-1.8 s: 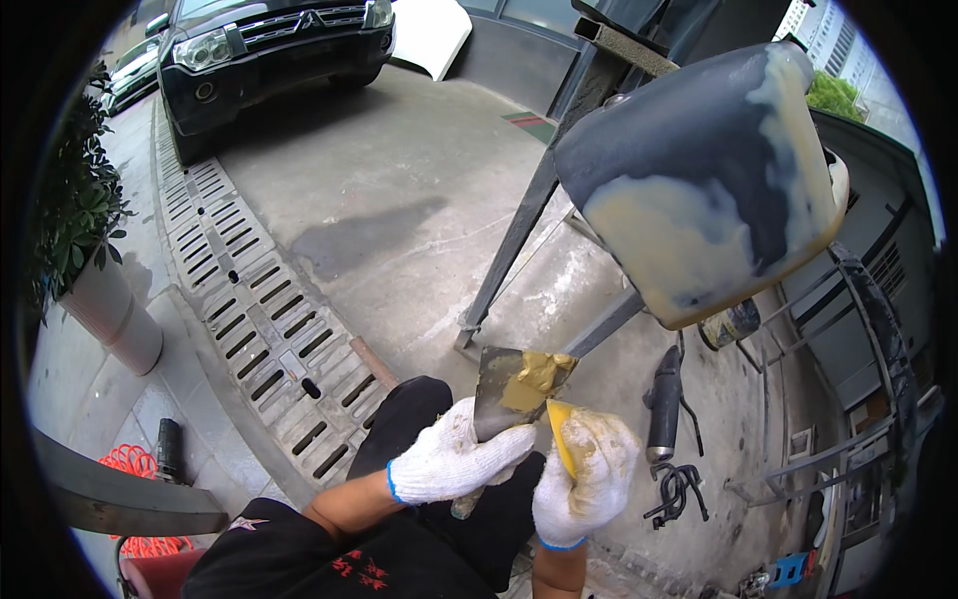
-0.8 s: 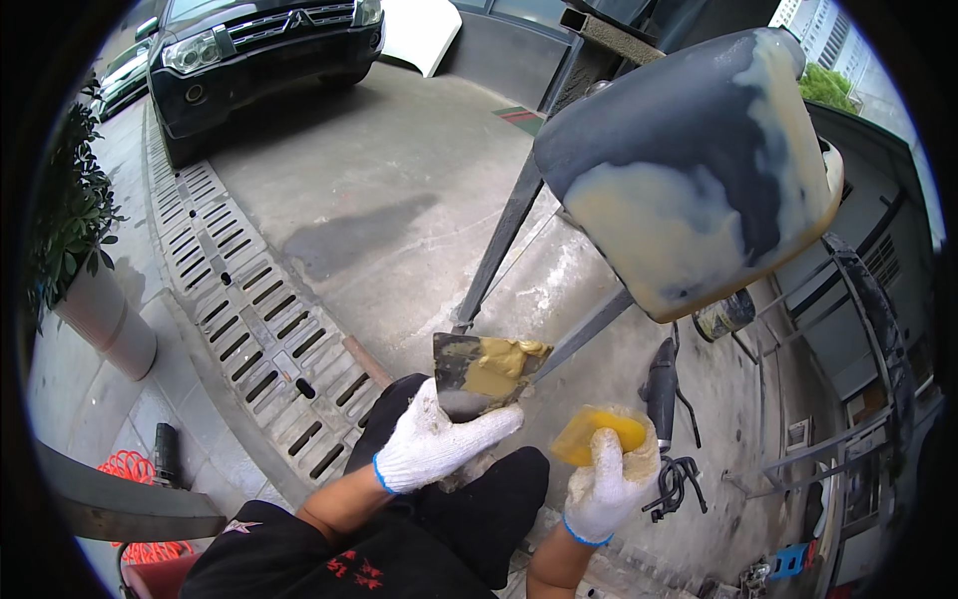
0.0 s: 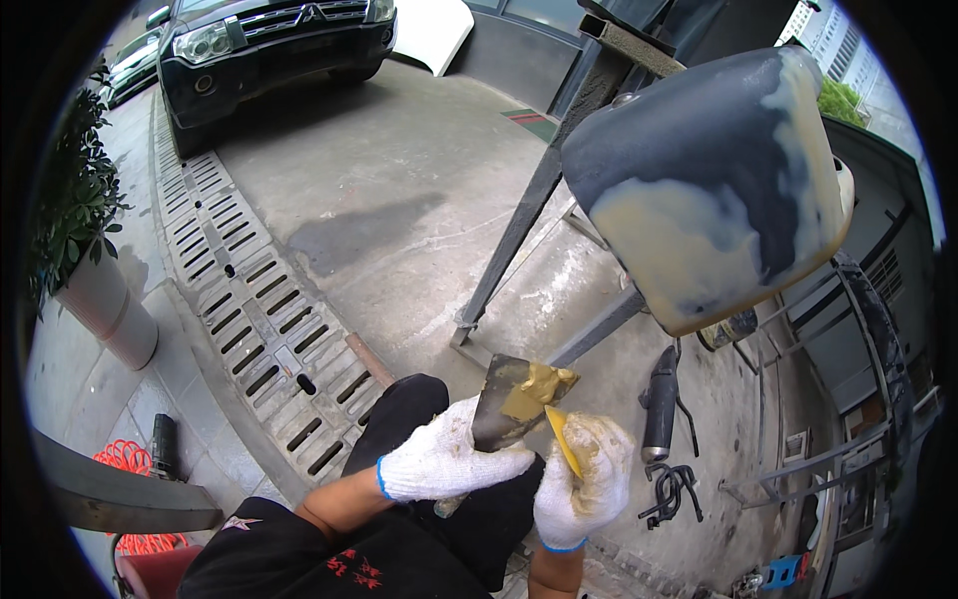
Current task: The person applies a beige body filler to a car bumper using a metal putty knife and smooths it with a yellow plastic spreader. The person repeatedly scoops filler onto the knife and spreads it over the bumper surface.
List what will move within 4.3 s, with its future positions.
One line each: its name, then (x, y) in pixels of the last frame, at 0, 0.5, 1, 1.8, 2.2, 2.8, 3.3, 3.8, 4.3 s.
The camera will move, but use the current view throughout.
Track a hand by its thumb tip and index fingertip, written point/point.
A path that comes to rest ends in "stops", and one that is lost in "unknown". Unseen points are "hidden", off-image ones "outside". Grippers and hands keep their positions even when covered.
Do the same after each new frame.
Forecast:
metal putty knife: (513, 406) (514, 408) (464, 363) (461, 346) (504, 376) (533, 383) (531, 392) stops
yellow plastic spreader: (564, 440) (553, 437) (584, 433) (787, 339) (779, 303) (771, 281) (771, 282) (768, 279) (778, 296)
left hand: (530, 459)/(533, 429) (529, 462)/(531, 409) (487, 410)/(491, 401) (514, 384)/(489, 317) (570, 399)/(530, 324) (559, 413)/(538, 335) (595, 420)/(557, 339) (583, 430)/(542, 335) (599, 434)/(545, 336)
right hand: (561, 443)/(570, 432) (553, 438)/(560, 427) (586, 441)/(590, 413) (759, 380)/(770, 380) (786, 386)/(806, 362) (814, 358)/(805, 330) (816, 358)/(812, 333) (809, 362)/(812, 337) (769, 351)/(780, 339)

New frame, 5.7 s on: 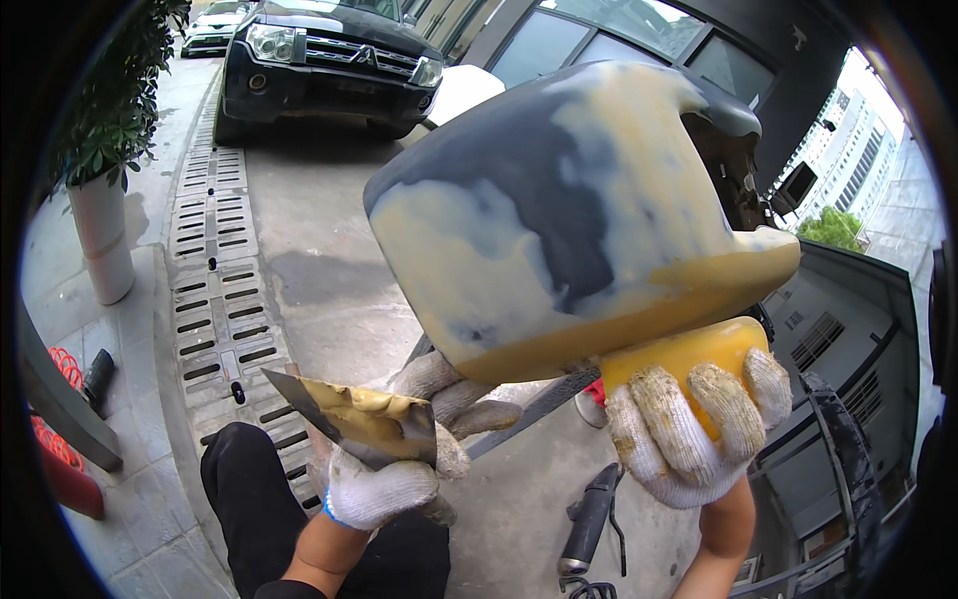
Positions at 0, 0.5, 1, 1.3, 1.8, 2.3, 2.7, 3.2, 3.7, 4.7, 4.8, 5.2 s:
metal putty knife: (374, 422) (378, 419) (378, 419) (390, 422) (394, 426) (392, 422) (406, 425) (409, 425) (405, 423) (443, 506) (440, 514) (448, 512)
yellow plastic spreader: (684, 367) (639, 377) (688, 383) (696, 380) (704, 380) (696, 394) (704, 402) (721, 408) (706, 400) (516, 474) (510, 481) (519, 502)
left hand: (431, 463)/(434, 370) (440, 475)/(423, 388) (435, 461)/(429, 384) (439, 472)/(433, 386) (437, 481)/(440, 393) (436, 470)/(437, 388) (451, 461)/(460, 397) (448, 468)/(460, 406) (446, 464)/(455, 411) (469, 536)/(460, 539) (462, 542)/(451, 546) (475, 545)/(464, 550)
right hand: (658, 447)/(665, 444) (608, 426)/(597, 425) (705, 494)/(717, 475) (720, 489)/(731, 469) (704, 475)/(711, 458) (628, 438)/(610, 429) (676, 477)/(672, 463) (726, 492)/(737, 467) (704, 481)/(709, 458) (537, 480)/(538, 454) (528, 487)/(525, 460) (515, 510)/(511, 499)

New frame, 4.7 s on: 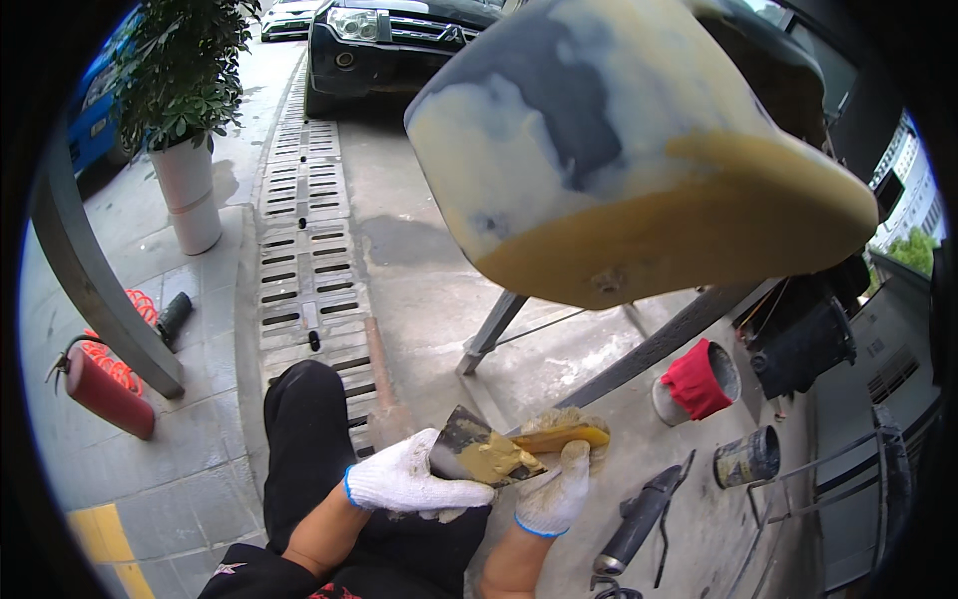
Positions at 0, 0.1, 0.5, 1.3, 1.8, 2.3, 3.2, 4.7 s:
metal putty knife: (476, 457) (472, 466) (480, 465) (462, 421) (464, 418) (456, 400) (449, 375) (423, 352)
yellow plastic spreader: (561, 439) (553, 445) (557, 471) (536, 456) (520, 462) (493, 442) (507, 433) (746, 322)
left hand: (493, 494)/(485, 496) (486, 499)/(475, 503) (498, 505)/(487, 510) (484, 454)/(488, 434) (477, 451)/(485, 432) (466, 437)/(476, 406) (456, 417)/(471, 385) (459, 394)/(482, 342)
right hand: (581, 448)/(589, 423) (570, 454)/(575, 426) (551, 478)/(551, 466) (545, 463)/(562, 440) (510, 462)/(527, 454) (490, 442)/(503, 433) (493, 435)/(506, 417) (701, 377)/(674, 362)

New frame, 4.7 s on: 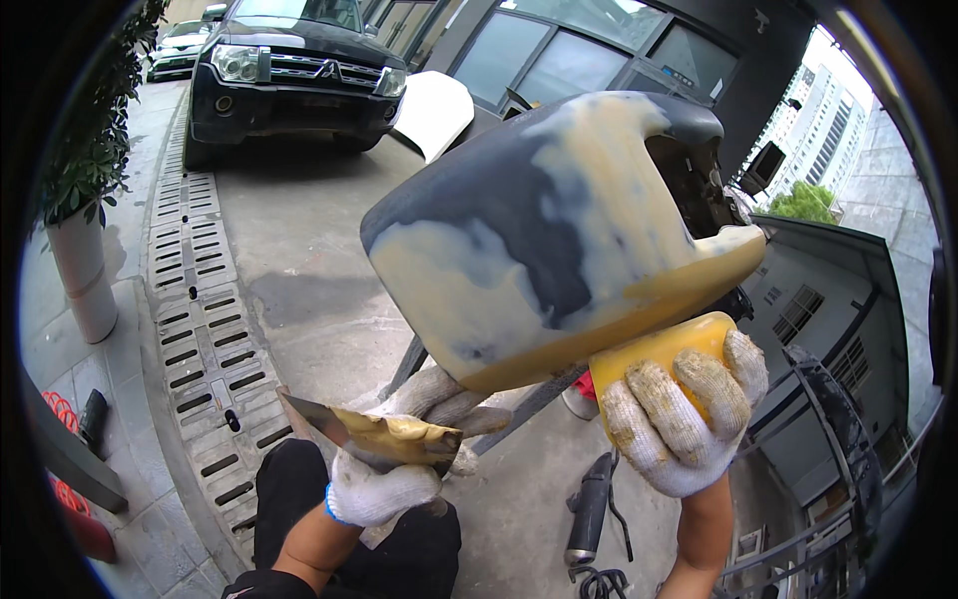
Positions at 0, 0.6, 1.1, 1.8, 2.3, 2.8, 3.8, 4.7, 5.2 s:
metal putty knife: (386, 439) (387, 440) (395, 440) (398, 445) (396, 442) (406, 442) (404, 442) (461, 524) (398, 480)
yellow plastic spreader: (663, 364) (641, 366) (657, 368) (643, 365) (664, 374) (664, 367) (646, 366) (553, 515) (499, 483)
left hand: (433, 468)/(434, 415) (438, 474)/(432, 418) (440, 475)/(445, 424) (441, 486)/(432, 410) (444, 476)/(443, 422) (449, 484)/(449, 430) (450, 484)/(450, 420) (471, 560)/(473, 544) (432, 508)/(428, 511)
right hand: (633, 406)/(617, 410) (614, 406)/(603, 408) (630, 411)/(617, 416) (610, 402)/(599, 407) (629, 426)/(614, 429) (635, 408)/(605, 415) (624, 409)/(605, 410) (533, 537)/(544, 515) (520, 479)/(520, 460)

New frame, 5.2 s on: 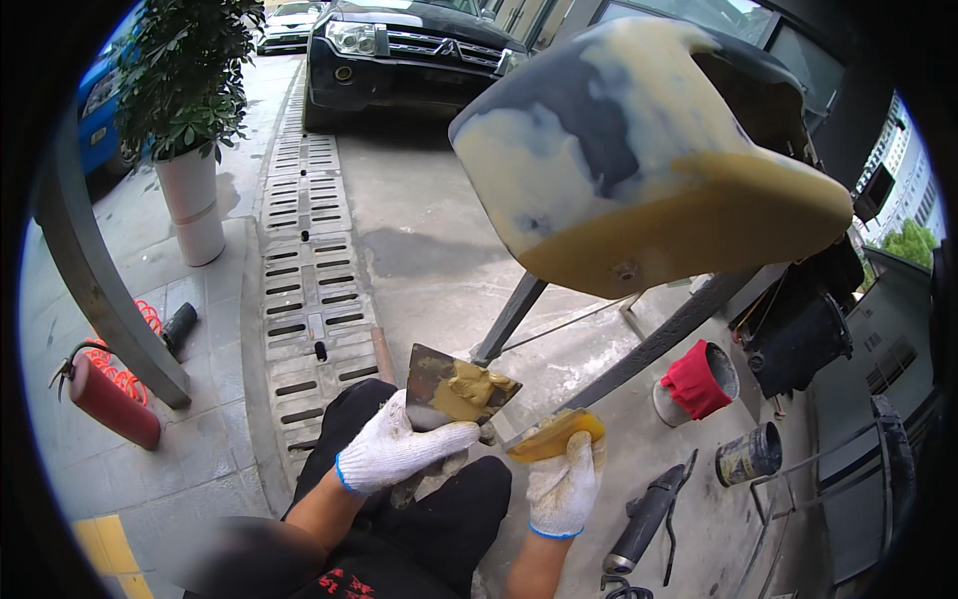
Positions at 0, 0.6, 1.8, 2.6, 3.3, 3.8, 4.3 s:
metal putty knife: (452, 394) (389, 381) (416, 288) (400, 314) (425, 402) (432, 410) (433, 407)
yellow plastic spreader: (557, 436) (474, 466) (374, 401) (427, 474) (452, 449) (451, 439) (452, 436)
left hand: (476, 430)/(472, 437) (416, 400)/(439, 393) (408, 298)/(423, 312) (399, 333)/(406, 350) (401, 431)/(412, 438) (407, 437)/(421, 439) (409, 434)/(426, 435)
right hand: (579, 437)/(585, 417) (478, 457)/(471, 438) (393, 399)/(400, 388) (436, 479)/(448, 472) (441, 446)/(471, 443) (440, 438)/(463, 432) (442, 437)/(463, 431)

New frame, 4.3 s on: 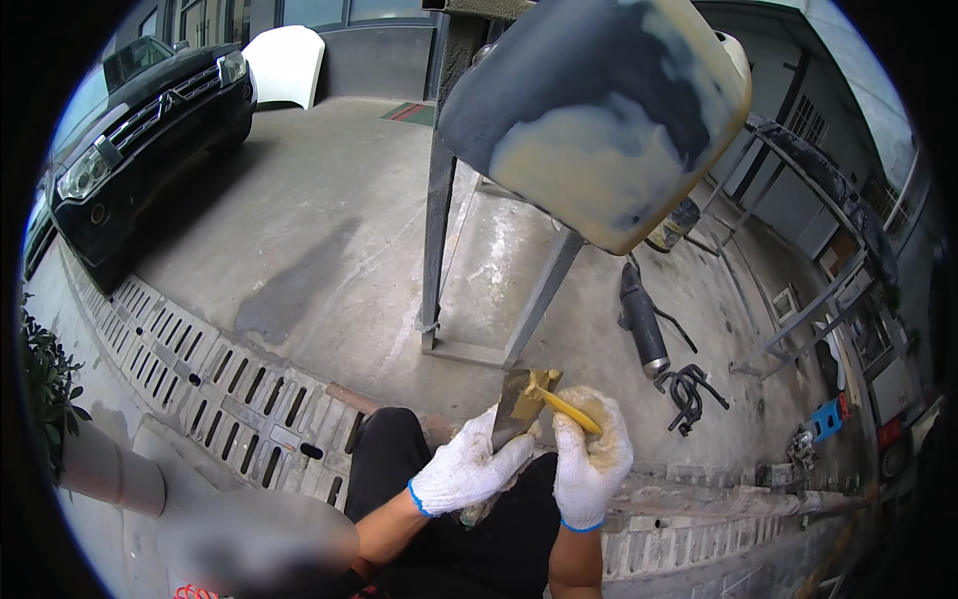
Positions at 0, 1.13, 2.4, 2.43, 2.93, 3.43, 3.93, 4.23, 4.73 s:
metal putty knife: (518, 407) (518, 404) (406, 334) (400, 325) (375, 236) (404, 239) (414, 299) (431, 304) (434, 315)
yellow plastic spreader: (567, 410) (549, 413) (782, 205) (781, 197) (779, 167) (769, 134) (760, 135) (763, 149) (692, 218)
left hand: (533, 443)/(533, 429) (521, 439)/(519, 407) (477, 371)/(464, 333) (469, 363)/(460, 327) (453, 279)/(445, 233) (484, 280)/(478, 214) (494, 340)/(481, 288) (513, 349)/(513, 301) (516, 356)/(494, 284)
right hand: (560, 418)/(572, 399) (543, 423)/(551, 404) (790, 207)/(791, 176) (788, 199)/(788, 168) (777, 169)/(776, 132) (765, 145)/(762, 107) (754, 148)/(756, 108) (747, 162)/(757, 124) (692, 221)/(696, 181)

